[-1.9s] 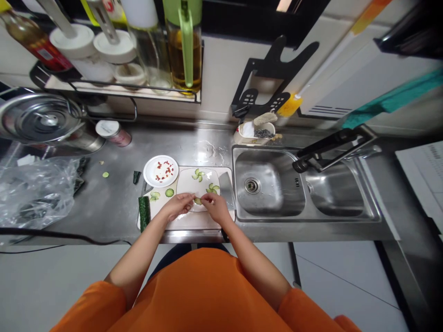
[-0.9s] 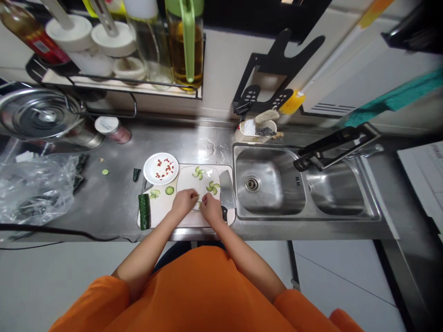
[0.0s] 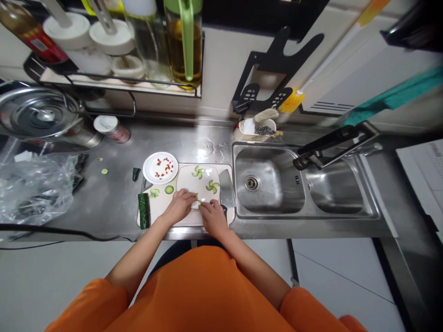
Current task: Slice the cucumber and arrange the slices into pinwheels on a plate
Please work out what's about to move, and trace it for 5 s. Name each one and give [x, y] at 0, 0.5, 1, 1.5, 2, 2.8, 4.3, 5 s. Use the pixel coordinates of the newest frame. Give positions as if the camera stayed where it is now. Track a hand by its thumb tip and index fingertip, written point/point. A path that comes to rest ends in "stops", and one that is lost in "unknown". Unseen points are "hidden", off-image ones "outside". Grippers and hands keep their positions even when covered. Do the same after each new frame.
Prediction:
thin cucumber slice: hidden hidden hidden hidden [184, 191] [197, 194] [197, 198] [198, 200]
left hand: [190, 204]/[199, 200] [188, 204]/[199, 199] [173, 194]/[177, 189] [167, 190]/[166, 189] [183, 191]/[179, 192] [195, 191]/[196, 191] [192, 203]/[194, 200] [192, 203]/[194, 201]
right hand: [204, 213]/[198, 207] [204, 213]/[198, 208] [206, 212]/[200, 206] [206, 211]/[200, 206] [204, 200]/[200, 196] [200, 193]/[200, 194] [203, 196]/[202, 198] [202, 196]/[202, 197]

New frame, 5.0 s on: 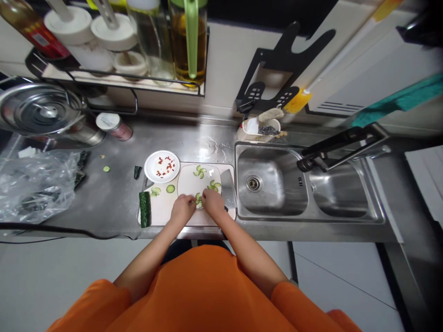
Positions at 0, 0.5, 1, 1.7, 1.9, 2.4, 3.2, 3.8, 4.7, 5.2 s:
thin cucumber slice: hidden hidden hidden [177, 190] [185, 192] [183, 192] [184, 185] stops
left hand: [193, 202]/[195, 201] [193, 203]/[197, 202] [170, 189]/[167, 187] [177, 190]/[173, 189] [186, 192]/[182, 191] [183, 188]/[187, 192] [179, 186]/[180, 185] [180, 193]/[183, 187] [174, 193]/[177, 186] [170, 191]/[168, 187]
right hand: [203, 196]/[203, 197] [209, 196]/[208, 198] [211, 201]/[210, 203] [198, 195]/[196, 194] [190, 190]/[189, 189] [188, 190]/[188, 191] [191, 183]/[191, 184] [194, 186]/[193, 185] [195, 191]/[191, 185] [196, 195]/[193, 190]

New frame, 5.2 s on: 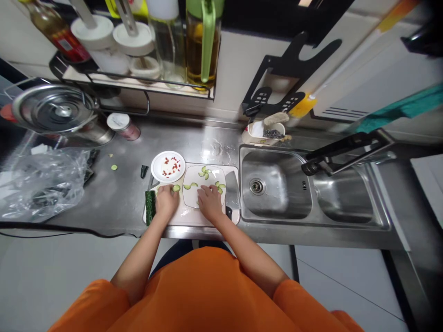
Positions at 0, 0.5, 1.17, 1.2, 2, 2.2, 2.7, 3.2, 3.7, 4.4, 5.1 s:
thin cucumber slice: hidden [183, 193] [193, 195] [192, 195] [192, 186] stops
left hand: [176, 190]/[173, 187] [182, 191]/[179, 191] [192, 189]/[190, 193] [193, 189]/[189, 192] [188, 181]/[190, 181] [188, 181]/[191, 180] [188, 181]/[190, 181] [187, 181]/[190, 181] [182, 185]/[184, 184] [170, 170]/[170, 169] [179, 176]/[180, 177]
right hand: [201, 196]/[198, 191] [195, 194]/[192, 188] [196, 195]/[194, 197] [196, 195]/[194, 197] [198, 189]/[198, 185] [197, 189]/[198, 186] [197, 189]/[196, 185] [197, 188]/[195, 187] [215, 195]/[212, 196] [220, 207]/[217, 210] [219, 204]/[216, 207]

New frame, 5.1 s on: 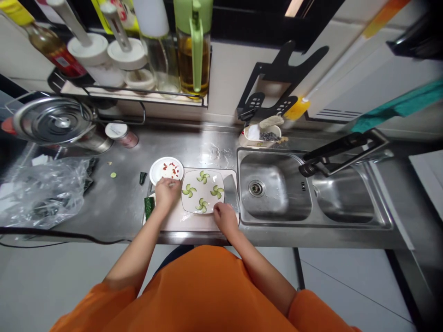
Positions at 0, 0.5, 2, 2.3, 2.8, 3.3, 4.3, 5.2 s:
small red chili piece: [176, 182] [189, 192] stops
small red chili piece: hidden hidden hidden hidden hidden [168, 178] [203, 177] [203, 175]
left hand: [177, 181]/[178, 183] [188, 191]/[189, 196] [166, 177]/[165, 175] [163, 170]/[162, 169] [163, 170]/[162, 171] [167, 176]/[168, 177] [204, 176]/[203, 176] [202, 176]/[201, 179]
right hand: [217, 208]/[215, 211] [200, 196]/[194, 191] [201, 195]/[195, 190] [202, 197]/[197, 193] [202, 198]/[197, 195] [202, 197]/[198, 193] [208, 177]/[204, 179] [207, 175]/[205, 178]

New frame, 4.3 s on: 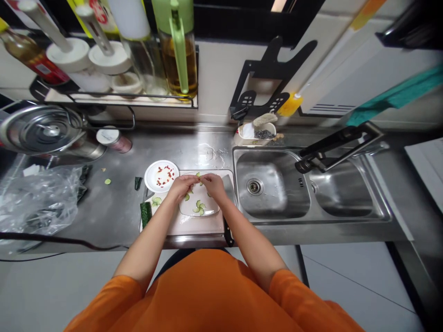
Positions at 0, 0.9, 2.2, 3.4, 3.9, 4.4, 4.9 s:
small red chili piece: hidden hidden hidden [163, 174] [206, 190] [215, 193] [215, 193]
left hand: [200, 178]/[198, 178] [197, 178]/[197, 181] [195, 182]/[199, 179] [162, 173]/[161, 174] [204, 190]/[205, 191] [213, 194]/[213, 196] [212, 195]/[213, 196]
right hand: [203, 178]/[200, 181] [203, 176]/[201, 180] [205, 176]/[202, 179] [214, 185]/[210, 187] [223, 190]/[221, 192] [221, 193]/[217, 192] [218, 193]/[214, 192]

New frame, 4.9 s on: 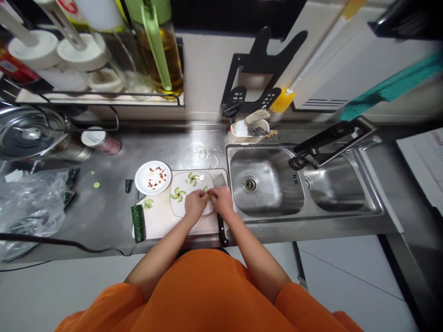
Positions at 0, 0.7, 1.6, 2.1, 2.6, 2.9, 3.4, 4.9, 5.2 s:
small red chili piece: hidden hidden hidden [159, 175] [191, 205] stops
left hand: [206, 194]/[207, 196] [205, 194]/[205, 195] [155, 172]/[154, 170] [155, 172]/[155, 172] [189, 206]/[190, 206] [191, 209]/[192, 209] [191, 209]/[192, 210] [185, 207]/[187, 206] [185, 207]/[187, 206]
right hand: [212, 193]/[207, 192] [213, 192]/[209, 190] [215, 190]/[210, 187] [215, 190]/[210, 189] [206, 205]/[202, 203] [200, 211]/[195, 208] [199, 211]/[193, 208] [198, 205]/[198, 210] [198, 205]/[199, 209]

